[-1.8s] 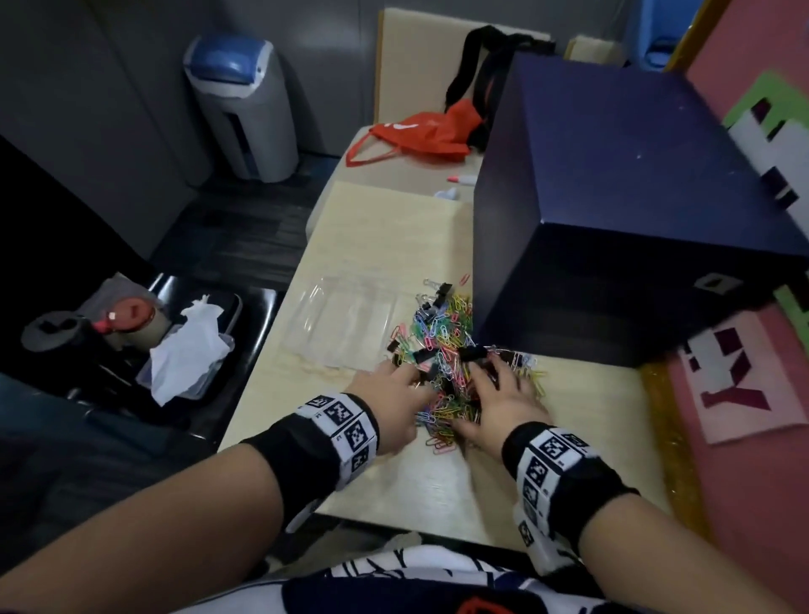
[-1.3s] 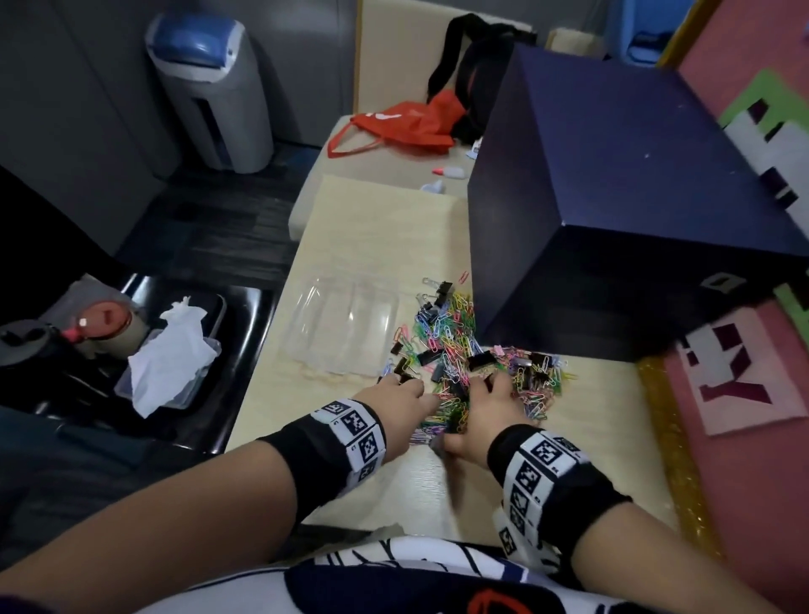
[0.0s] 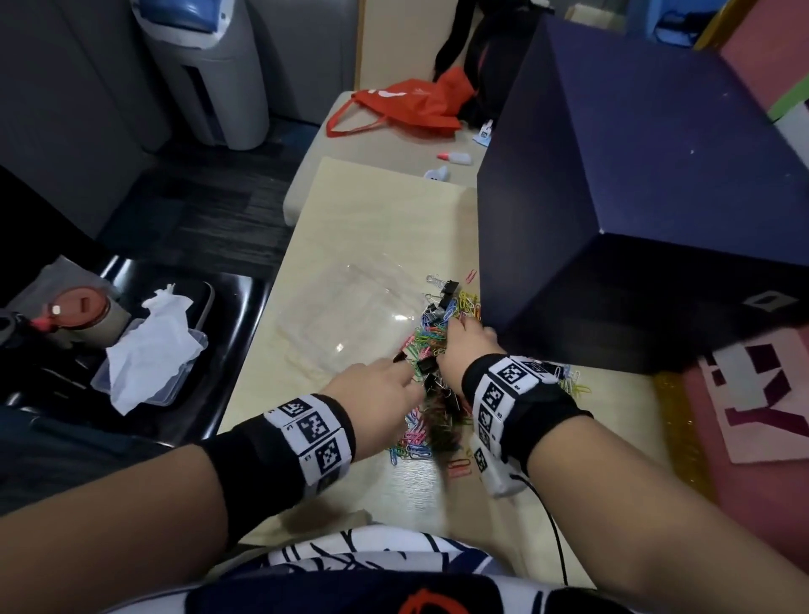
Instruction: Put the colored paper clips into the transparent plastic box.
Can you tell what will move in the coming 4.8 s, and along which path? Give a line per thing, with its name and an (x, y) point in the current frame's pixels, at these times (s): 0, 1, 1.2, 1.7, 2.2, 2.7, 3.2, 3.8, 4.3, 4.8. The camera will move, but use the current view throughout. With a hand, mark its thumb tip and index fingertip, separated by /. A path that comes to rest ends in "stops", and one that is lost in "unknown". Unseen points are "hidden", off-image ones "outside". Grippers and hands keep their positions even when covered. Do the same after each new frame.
pile of colored paper clips: (432, 386) (425, 405) (425, 405) (425, 405) (448, 417) (462, 418) (428, 419) (428, 419) (452, 427) (481, 433)
left hand: (403, 413)/(416, 389) (369, 328)/(370, 317) (365, 338)/(370, 324) (370, 365)/(372, 344) (430, 403)/(429, 382) (416, 380)/(427, 375) (399, 349)/(396, 345) (399, 373)/(409, 362) (388, 405)/(411, 394) (423, 424)/(430, 395)
right hand: (446, 355)/(453, 324) (405, 314)/(409, 298) (425, 300)/(431, 284) (444, 366)/(455, 339) (476, 385)/(461, 371) (482, 370)/(487, 354) (428, 323)/(437, 313) (453, 364)/(447, 334) (453, 426)/(455, 379) (493, 450)/(514, 424)

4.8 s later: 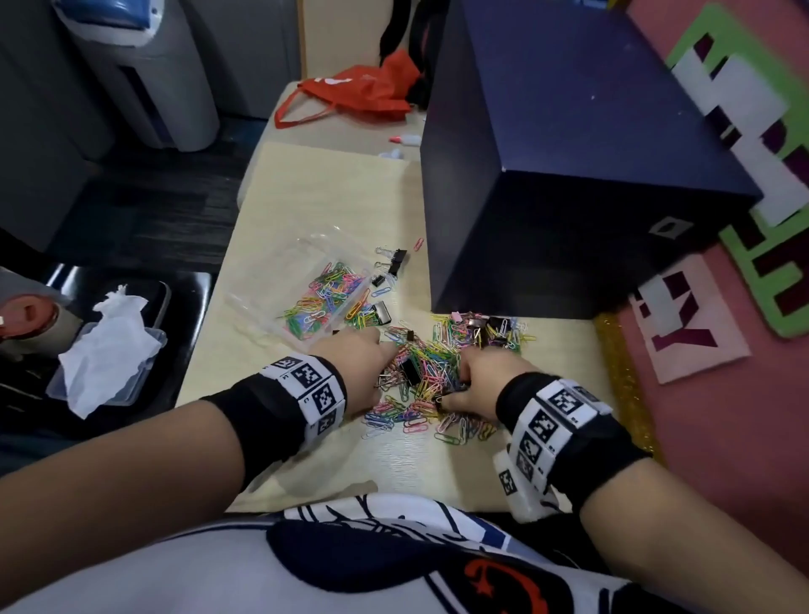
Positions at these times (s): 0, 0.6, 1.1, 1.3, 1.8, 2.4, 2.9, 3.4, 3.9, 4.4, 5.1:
pile of colored paper clips: (427, 380) (465, 387) (438, 384) (427, 382) (437, 366) (356, 367) (356, 367) (356, 367) (356, 367) (509, 381) (541, 364)
left hand: (376, 383)/(382, 356) (413, 376)/(414, 343) (404, 354)/(403, 318) (397, 357)/(393, 324) (386, 386)/(402, 371) (348, 308)/(346, 297) (303, 304)/(318, 295) (359, 374)/(374, 363) (398, 372)/(428, 358) (445, 360)/(457, 341) (470, 381)/(481, 364)
right hand: (444, 398)/(464, 373) (512, 376)/(502, 340) (437, 409)/(431, 328) (431, 415)/(417, 337) (462, 364)/(435, 345) (402, 310)/(403, 304) (390, 283)/(393, 289) (460, 358)/(436, 337) (534, 383)/(521, 351) (487, 359)/(472, 325) (531, 330)/(538, 325)

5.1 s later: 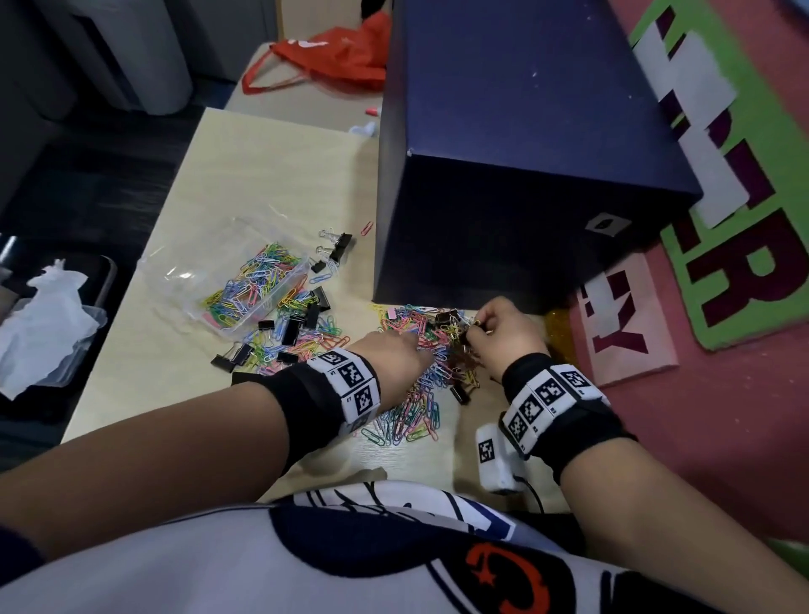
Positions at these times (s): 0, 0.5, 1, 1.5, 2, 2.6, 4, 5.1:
pile of colored paper clips: (420, 386) (420, 386) (420, 386) (420, 386) (420, 386) (368, 386) (396, 399) (396, 399)
left hand: (401, 378)/(416, 359) (407, 319)/(403, 305) (365, 314)/(368, 298) (401, 388)/(426, 355) (371, 379)/(397, 365) (378, 351)/(389, 333) (215, 279)/(234, 268) (372, 378)/(412, 347)
right hand: (470, 325)/(477, 321) (496, 328)/(488, 306) (459, 344)/(451, 330) (449, 323)/(452, 307) (437, 334)/(436, 325) (417, 374)/(422, 345) (277, 258)/(281, 236) (448, 404)/(450, 389)

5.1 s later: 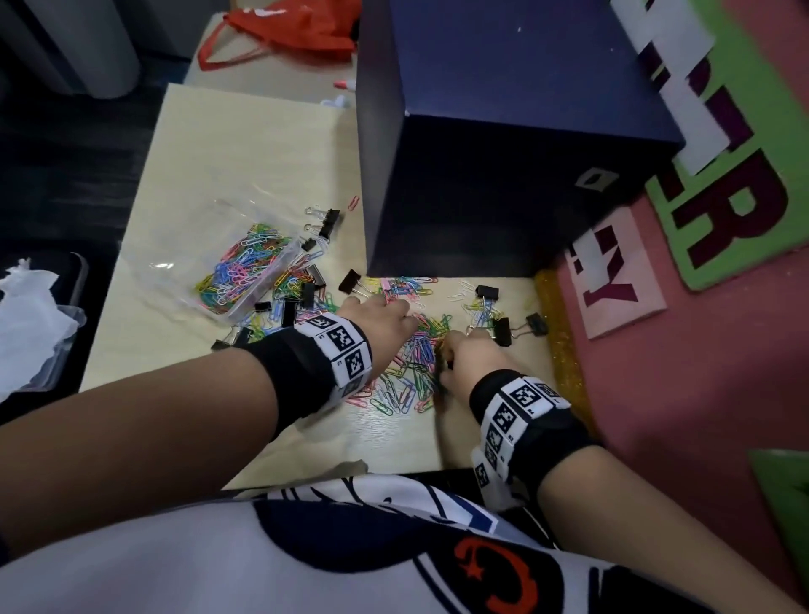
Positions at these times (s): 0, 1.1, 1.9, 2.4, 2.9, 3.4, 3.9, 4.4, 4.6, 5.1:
black binder clip: (446, 358) (477, 341) (481, 342) (481, 342) (436, 360) (452, 349) (514, 308) (522, 299) stops
small black binder clip: hidden (429, 376) (429, 376) (429, 376) (429, 376) (429, 376) (429, 376) (430, 374) (430, 373) (433, 312)
left hand: (376, 350)/(411, 317) (387, 338)/(394, 308) (384, 335)/(394, 311) (387, 339)/(395, 314) (389, 333)/(393, 309) (401, 316)/(392, 311) (436, 321)/(451, 310) (415, 365)/(421, 361) (422, 367)/(426, 362) (435, 314)/(420, 314)
right hand: (450, 368)/(451, 354) (484, 328)/(490, 323) (501, 308)/(503, 288) (473, 312)/(475, 292) (451, 340)/(442, 315) (449, 358)/(450, 342) (504, 307)/(508, 297) (510, 308)/(513, 291) (470, 330)/(457, 313) (433, 323)/(434, 322)

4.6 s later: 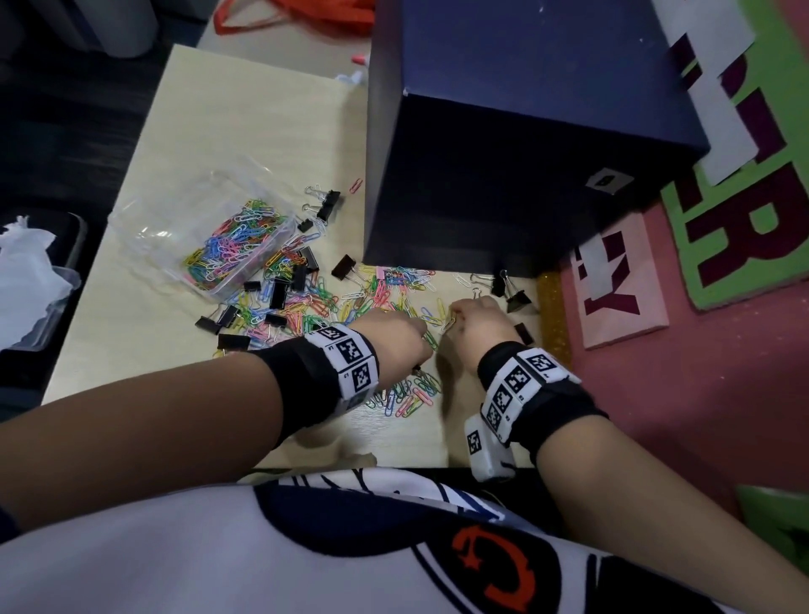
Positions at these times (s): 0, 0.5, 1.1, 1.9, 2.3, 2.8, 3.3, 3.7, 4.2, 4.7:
pile of colored paper clips: (398, 377) (398, 377) (398, 377) (398, 377) (398, 377) (398, 377) (398, 377) (367, 358) (373, 364) (345, 362)
small black binder clip: (417, 368) (425, 307) (474, 301) hidden hidden hidden hidden hidden hidden hidden
left hand: (410, 362)/(414, 357) (427, 309)/(412, 308) (382, 321)/(399, 291) (339, 300)/(355, 279) (330, 298)/(344, 285) (342, 290)/(333, 263) (355, 258)/(348, 245) (352, 308)/(383, 276) (345, 356)/(376, 329) (273, 331)/(290, 309)
right hand: (463, 328)/(452, 309) (425, 318)/(425, 317) (485, 300)/(483, 290) (423, 322)/(408, 302) (426, 328)/(394, 288) (405, 301)/(379, 270) (450, 311)/(436, 291) (434, 345)/(409, 308) (430, 342)/(395, 308) (414, 324)/(396, 287)

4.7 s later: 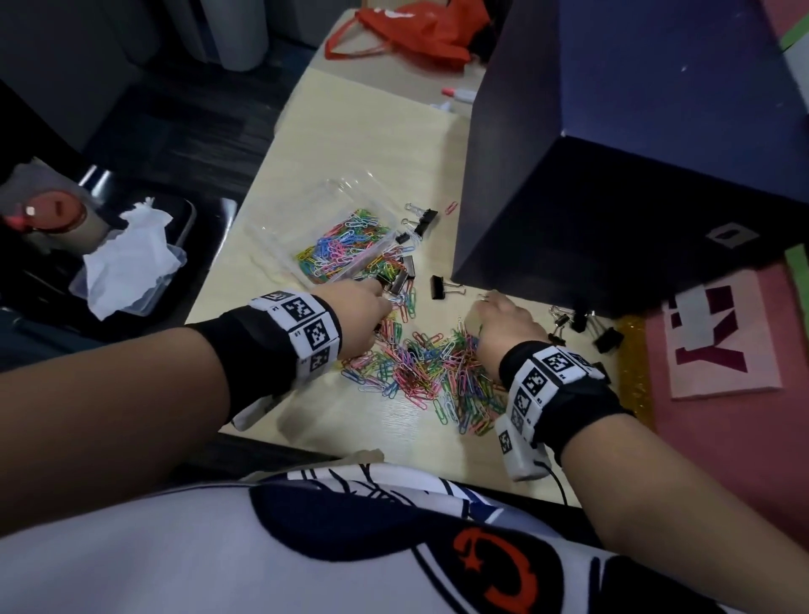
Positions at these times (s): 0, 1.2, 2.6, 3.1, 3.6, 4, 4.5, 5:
transparent plastic box: (321, 233) (321, 233) (321, 233) (348, 243) (345, 248) (349, 254) stops
pile of colored paper clips: (427, 371) (428, 358) (415, 355) (415, 355) (415, 355) (415, 355) (430, 363) (420, 361)
left hand: (368, 330)/(382, 313) (401, 334)/(412, 329) (351, 279)/(357, 269) (365, 288)/(382, 257) (402, 308)/(409, 289) (393, 335)/(405, 332) (396, 332)/(398, 332) (386, 326)/(384, 328)
right hand: (497, 345)/(480, 307) (459, 347)/(449, 324) (410, 256)/(391, 241) (424, 277)/(421, 260) (505, 352)/(483, 313) (483, 329)/(459, 301) (482, 378)/(498, 338) (446, 368)/(459, 335)

